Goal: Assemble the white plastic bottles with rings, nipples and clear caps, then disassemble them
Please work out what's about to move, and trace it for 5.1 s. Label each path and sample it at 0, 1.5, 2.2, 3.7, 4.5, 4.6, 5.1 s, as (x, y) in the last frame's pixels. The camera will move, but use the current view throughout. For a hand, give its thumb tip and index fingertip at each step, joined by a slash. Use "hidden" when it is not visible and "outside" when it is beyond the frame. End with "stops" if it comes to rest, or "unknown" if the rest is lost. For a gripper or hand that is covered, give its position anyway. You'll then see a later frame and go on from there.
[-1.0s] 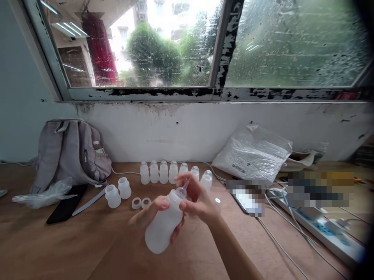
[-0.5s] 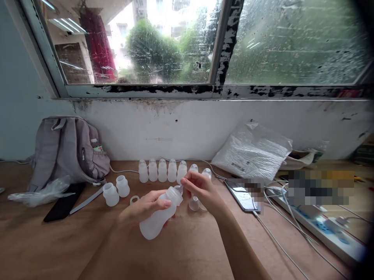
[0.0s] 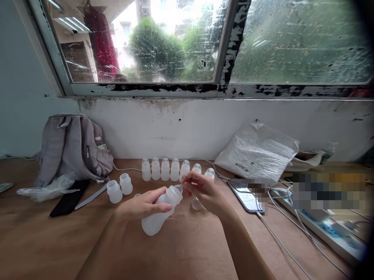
white plastic bottle: (159, 213) (137, 180) stops
white screw ring: (175, 194) (182, 190) (183, 189) (169, 201) (134, 200) (134, 201) (131, 202)
clear silicone nipple: (179, 188) (182, 184) (183, 184) (174, 196) (183, 199) stops
left hand: (172, 206)/(174, 203) (139, 178)/(137, 170) (134, 184)/(135, 169) (173, 206)/(172, 194) (154, 204)/(153, 196) (154, 204)/(153, 196) (151, 203)/(150, 195)
right hand: (185, 183)/(184, 186) (187, 181)/(182, 183) (187, 180)/(182, 182) (177, 199)/(173, 195) (187, 198)/(184, 198) stops

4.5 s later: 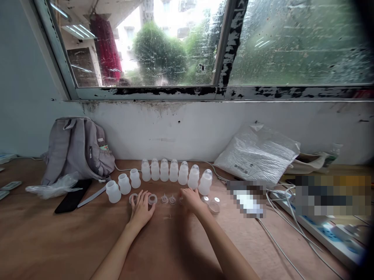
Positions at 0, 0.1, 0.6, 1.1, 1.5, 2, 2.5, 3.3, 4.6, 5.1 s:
white plastic bottle: (146, 172) (146, 172) (146, 172) (146, 172) (146, 172) (146, 172) (148, 203) (172, 221) (176, 235) (164, 221)
white screw ring: (146, 165) (146, 165) (146, 165) (146, 165) (146, 165) (146, 177) (146, 194) (179, 213) (185, 217) (167, 204)
clear silicone nipple: hidden hidden hidden hidden hidden hidden hidden (183, 209) (188, 210) (169, 196)
clear bottle cap: (145, 161) (145, 161) (145, 161) (145, 161) (145, 161) (145, 162) (145, 189) (183, 208) (190, 209) (225, 204)
left hand: (153, 203)/(152, 195) (152, 203)/(151, 195) (150, 203)/(149, 194) (151, 202)/(151, 193) (149, 182)/(148, 175) (147, 162)/(145, 160) (148, 194)/(142, 185) (172, 233)/(174, 213) (182, 244)/(182, 239) (171, 226)/(168, 225)
right hand: (185, 198)/(181, 198) (185, 199)/(181, 198) (184, 200)/(180, 198) (181, 200)/(176, 198) (182, 198)/(178, 195) (182, 193)/(180, 187) (163, 190)/(160, 188) (177, 210)/(178, 212) (187, 211)/(185, 208) (215, 200)/(221, 200)

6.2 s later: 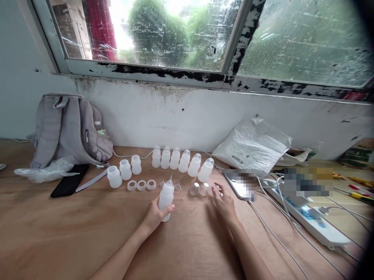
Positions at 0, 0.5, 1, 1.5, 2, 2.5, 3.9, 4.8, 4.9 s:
white plastic bottle: (166, 201) (169, 204) (167, 214) (157, 205) (162, 211) (162, 200) (147, 163) stops
white screw ring: (169, 187) (174, 192) (172, 193) (163, 184) (171, 191) (183, 180) (183, 186) (153, 201) (152, 201)
clear silicone nipple: (170, 181) (177, 188) (174, 186) (164, 177) (173, 185) (185, 174) (184, 180) (156, 200) (154, 199)
left hand: (174, 205)/(170, 202) (175, 210)/(171, 204) (172, 213)/(176, 213) (157, 200)/(168, 203) (160, 193)/(176, 200) (166, 203)/(160, 185) (150, 161)/(148, 153) (154, 205)/(155, 195) (152, 206)/(156, 195)
right hand: (213, 187)/(213, 183) (179, 192)/(177, 184) (165, 187)/(168, 189) (171, 182)/(166, 184) (176, 176)/(175, 182) (187, 169)/(184, 171) (185, 174)/(182, 177) (159, 193)/(157, 195) (156, 197)/(156, 196)

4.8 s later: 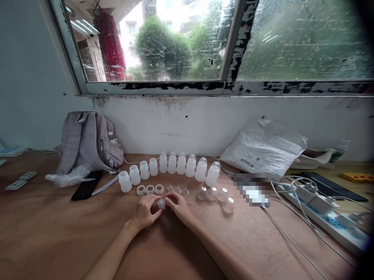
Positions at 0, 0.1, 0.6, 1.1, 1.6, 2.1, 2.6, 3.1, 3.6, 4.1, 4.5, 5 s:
white screw ring: (160, 204) (159, 204) (159, 205) (159, 204) (138, 201) stops
clear silicone nipple: (162, 203) (162, 203) (162, 204) (163, 203) (172, 196) stops
white plastic bottle: (163, 164) (163, 164) (163, 164) (163, 164) (163, 164) (163, 164) (163, 164) (163, 164) (164, 164) (161, 208) (172, 207) (176, 213)
white screw ring: (163, 158) (163, 158) (163, 158) (163, 158) (163, 158) (163, 158) (163, 158) (163, 158) (162, 158) (161, 196) (180, 200) (189, 208)
clear silicone nipple: hidden hidden hidden hidden hidden hidden hidden hidden hidden hidden (183, 196) (195, 206)
clear bottle cap: (163, 154) (163, 154) (163, 154) (163, 154) (163, 154) (163, 154) (163, 154) (163, 154) (162, 155) (161, 193) (184, 194) (196, 206)
left hand: (161, 207)/(162, 198) (159, 208)/(162, 198) (161, 210)/(161, 202) (162, 209)/(161, 202) (141, 207)/(138, 200) (137, 204)/(134, 194) (144, 205)/(146, 199) (162, 161)/(163, 153) (166, 157)/(162, 153) (166, 197)/(163, 187) (176, 218)/(173, 200) (178, 221)/(177, 206)
right hand: (165, 196)/(164, 198) (163, 200)/(163, 199) (163, 200)/(164, 204) (163, 199)/(165, 204) (170, 198)/(171, 194) (171, 198)/(171, 193) (171, 197)/(171, 195) (174, 196)/(173, 193) (175, 196)/(173, 193) (179, 194)/(178, 191) (178, 194)/(177, 195) (198, 195)/(190, 202)

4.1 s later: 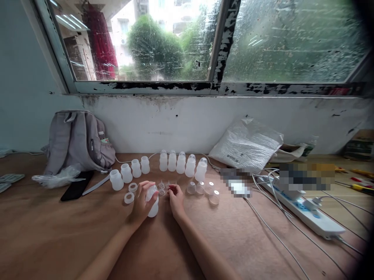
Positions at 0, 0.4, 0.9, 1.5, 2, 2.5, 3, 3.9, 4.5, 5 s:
white plastic bottle: (153, 203) (164, 203) (167, 207) (168, 215) (170, 213) (170, 212) (153, 197) (163, 200) (161, 208) (153, 203)
white screw ring: (152, 192) (171, 195) (179, 201) (183, 208) (184, 204) (184, 203) (160, 184) (173, 192) (168, 190) (161, 185)
clear silicone nipple: hidden (173, 191) (184, 199) (188, 205) (188, 200) (189, 200) (164, 178) (177, 187) (170, 185) (162, 178)
clear bottle cap: (152, 188) (175, 189) (185, 199) (189, 205) (189, 200) (190, 200) (209, 183) (206, 192) (204, 197) (204, 197)
left hand: (157, 192)/(154, 182) (166, 211)/(164, 195) (168, 214)/(167, 200) (170, 209)/(170, 210) (171, 219)/(171, 205) (172, 219)/(172, 205) (152, 193)/(153, 192) (165, 205)/(162, 195) (163, 208)/(167, 214) (149, 195)/(160, 208)
right hand: (170, 189)/(170, 187) (169, 189)/(168, 190) (186, 189)/(180, 196) (187, 196)/(193, 207) (189, 190)/(194, 202) (190, 190)/(195, 202) (205, 180)/(206, 180) (186, 190)/(186, 187) (158, 186)/(167, 192) (167, 178)/(166, 177)

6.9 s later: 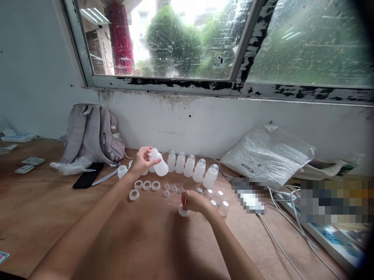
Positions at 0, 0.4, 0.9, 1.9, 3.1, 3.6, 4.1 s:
white screw ring: (183, 210) (185, 210) (184, 211) (165, 206) (150, 197) (145, 195) (145, 194)
clear silicone nipple: (184, 204) (184, 204) (184, 206) (167, 203) (172, 198) (173, 196) (174, 194)
left hand: (160, 160)/(152, 156) (168, 156)/(163, 152) (166, 161)/(164, 158) (157, 204)/(161, 200) (150, 201)/(150, 193) (146, 198)/(140, 186) (147, 198)/(142, 185)
right hand: (188, 208)/(183, 206) (188, 209)/(183, 203) (187, 213)/(183, 204) (166, 207)/(167, 205) (172, 197)/(176, 197) (175, 198)/(175, 194) (177, 196)/(175, 193)

